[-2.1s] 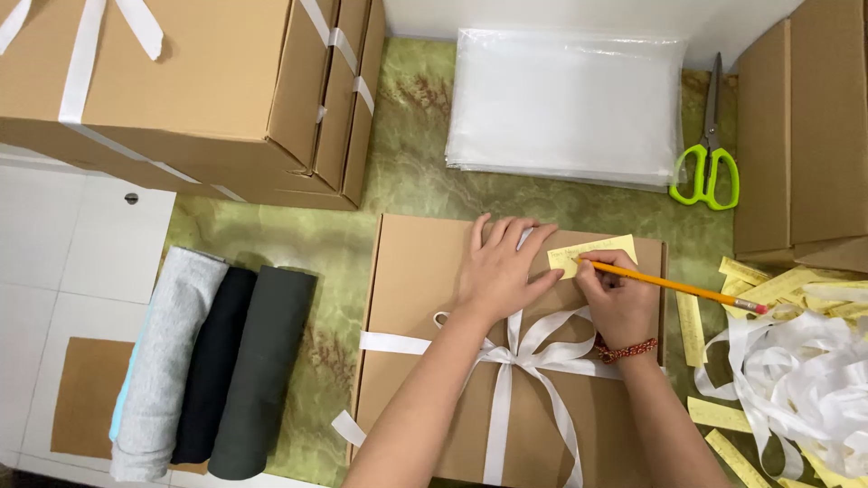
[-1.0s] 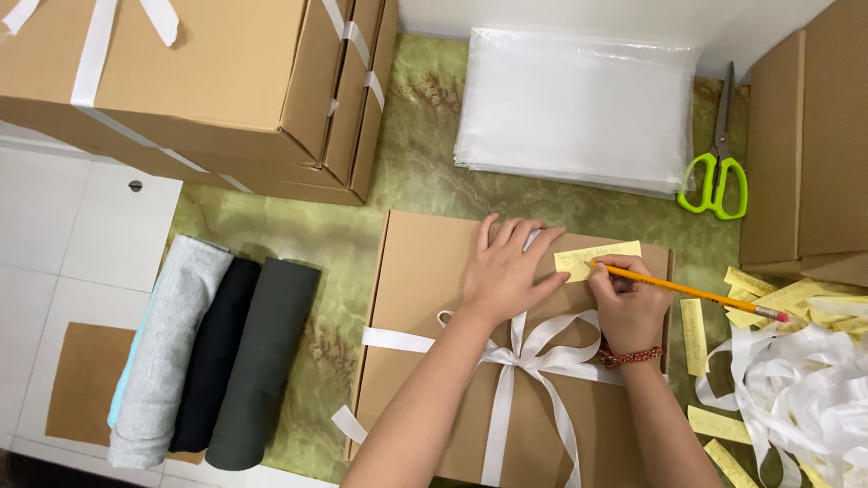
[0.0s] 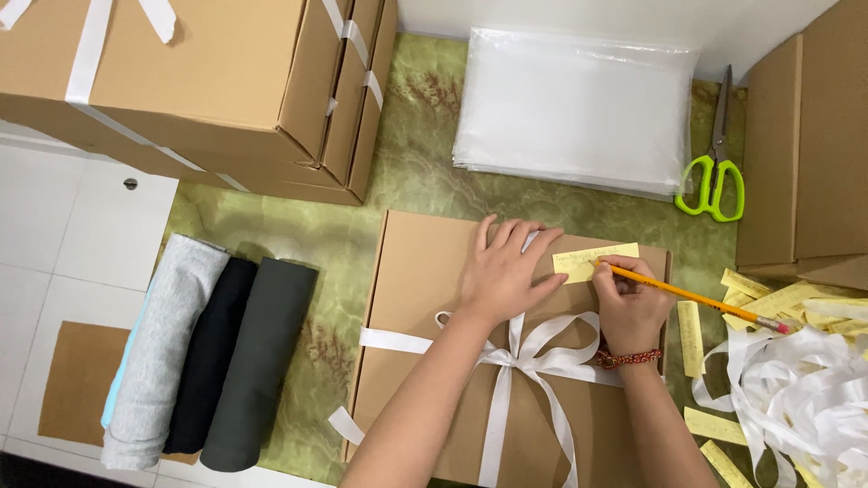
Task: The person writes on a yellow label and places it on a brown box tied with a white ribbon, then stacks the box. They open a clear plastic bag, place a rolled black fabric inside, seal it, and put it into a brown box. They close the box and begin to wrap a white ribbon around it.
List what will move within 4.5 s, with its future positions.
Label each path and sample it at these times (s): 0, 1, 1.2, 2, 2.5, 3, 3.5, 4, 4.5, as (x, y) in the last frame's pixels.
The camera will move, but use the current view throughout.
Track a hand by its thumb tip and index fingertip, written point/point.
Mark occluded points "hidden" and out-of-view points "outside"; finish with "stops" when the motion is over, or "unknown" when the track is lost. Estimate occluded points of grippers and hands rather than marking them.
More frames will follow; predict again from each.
orange pencil: (689, 294) (708, 290) (697, 293) (700, 302) (700, 304) (704, 301) (707, 301) (708, 309) (711, 308)
right hand: (603, 266)/(602, 261) (619, 264)/(619, 258) (613, 264)/(610, 258) (617, 268)/(616, 262) (619, 268)/(618, 264) (623, 267)/(621, 262) (625, 266)/(624, 262) stops

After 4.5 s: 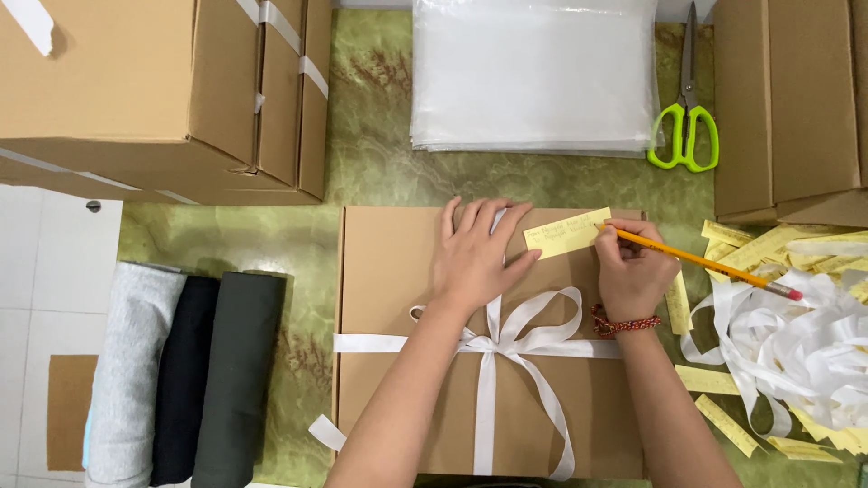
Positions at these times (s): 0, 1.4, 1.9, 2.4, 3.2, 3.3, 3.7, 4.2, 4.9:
orange pencil: (697, 260) (694, 291) stops
yellow paper label: (568, 233) (572, 264) (566, 291) (504, 363) outside stops
brown box tied with white ribbon: (494, 343) (494, 343) (494, 343) (494, 343) (492, 337) (495, 334) (505, 330) (569, 265) (540, 7)
left hand: (531, 253)/(527, 207) (537, 284)/(517, 225) (490, 284)/(482, 247) (431, 312)/(433, 290) (350, 380)/(349, 346) (346, 381)/(346, 348) (322, 389)/(376, 371) (341, 361)/(385, 321) outside
right hand: (611, 229)/(610, 225) (617, 260)/(621, 245) (610, 284)/(613, 272) (546, 346)/(540, 331) (626, 416)/(608, 397) (644, 419)/(620, 401) (672, 403)/(648, 396) (824, 384)/(787, 342) outside

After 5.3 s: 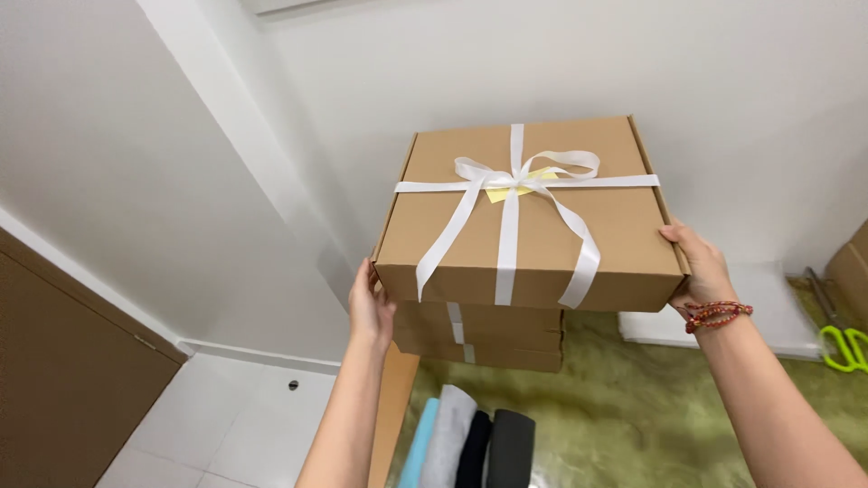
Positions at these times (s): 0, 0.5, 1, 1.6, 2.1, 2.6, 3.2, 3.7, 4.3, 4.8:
brown box tied with white ribbon: (519, 207) (465, 216) (461, 216) stops
stack of clear plastic bags: (739, 312) (739, 312) (739, 312) (739, 312) (739, 312) (739, 312) (739, 312) (713, 289) (727, 313) (716, 298)
left hand: (368, 263)/(383, 254) (332, 244)/(339, 251) (329, 262)/(340, 259) (410, 302)/(383, 294) (544, 381)/(524, 349) (642, 416)/(638, 412) (644, 342)/(620, 339) (645, 329)/(628, 323) (721, 372)/(724, 360) (690, 380)/(699, 367)
right hand: (664, 230)/(655, 217) (559, 230)/(570, 225) (579, 236)/(565, 239) (535, 309)/(557, 286) (644, 356)/(641, 346) (804, 389)/(800, 383) (817, 355)/(822, 346) (796, 340)/(807, 346) (835, 377)/(824, 384) (836, 392)/(835, 381)

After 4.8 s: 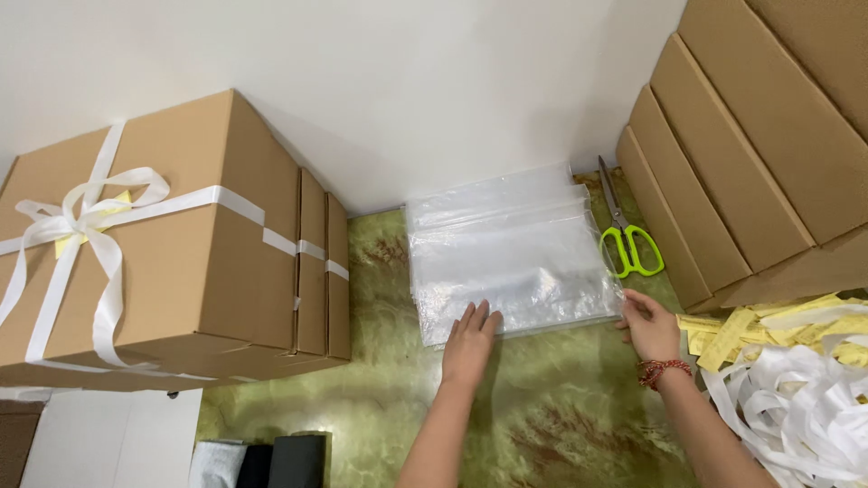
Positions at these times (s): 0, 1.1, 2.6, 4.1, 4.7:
clear plastic bag: (518, 275) (519, 302) (544, 434) (540, 410) (497, 391)
left hand: (487, 337)/(497, 317) (485, 297)/(488, 299) (474, 385)/(466, 377) (417, 390)/(397, 372) (365, 306)/(360, 290)
right hand: (622, 308)/(624, 293) (611, 249)/(603, 258) (602, 458)/(589, 460) (621, 433)/(622, 437) (598, 449)/(601, 451)

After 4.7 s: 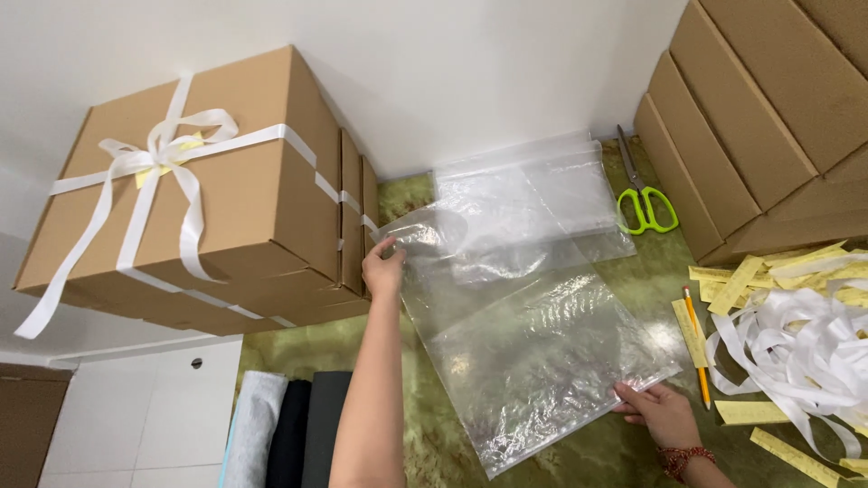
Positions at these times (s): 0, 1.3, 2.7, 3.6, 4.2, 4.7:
clear plastic bag: (522, 332) (514, 360) (516, 352) (513, 359) (515, 360) (522, 354)
left hand: (401, 253)/(395, 239) (601, 434)/(597, 416) (460, 463)/(458, 473) (493, 474)/(472, 460) (571, 451)/(530, 420) (516, 439)/(513, 411)
right hand: (616, 386)/(618, 390) (654, 418)/(649, 426) (652, 383)/(652, 393) (644, 395)/(649, 403) (651, 393)/(655, 402) (670, 393)/(669, 406)

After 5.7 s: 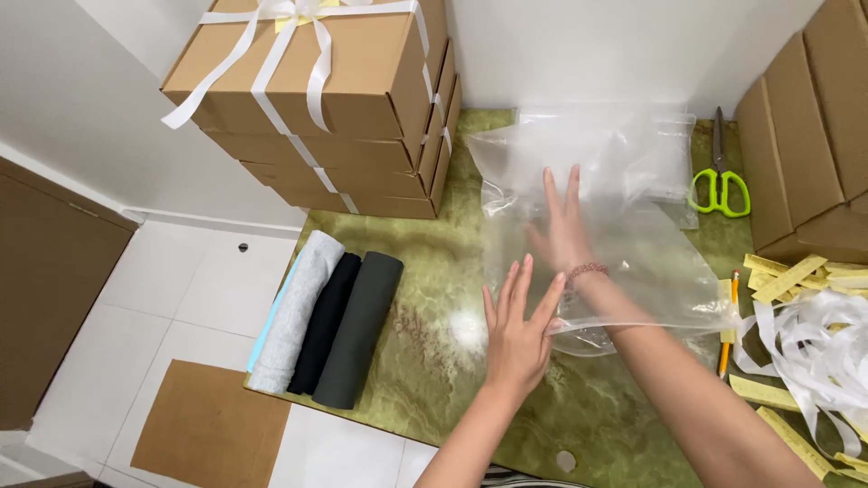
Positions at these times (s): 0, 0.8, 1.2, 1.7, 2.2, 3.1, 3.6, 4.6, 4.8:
clear plastic bag: (597, 244) (551, 258) (546, 268) (546, 268) (543, 261) (542, 260) (538, 258) (558, 249) (555, 248)
rolled charcoal-black fabric: (359, 329) (361, 308) (371, 323) (448, 342) (580, 342) (584, 404) (571, 328) (565, 282) (561, 272)
left hand: (561, 318)/(564, 276) (362, 316)/(345, 300) (385, 323)/(356, 314) (454, 329)/(451, 328) (535, 348)/(518, 320) (483, 333)/(501, 305) (480, 334)/(504, 320) (470, 325)/(470, 334) (470, 326)/(471, 335)
right hand: (531, 231)/(546, 170) (545, 360)/(541, 334) (520, 372)/(515, 363) (501, 305)/(469, 325) (561, 309)/(585, 311) (556, 392)/(559, 375) (585, 307)/(587, 315) (546, 279)/(581, 293) (550, 270)/(581, 287)

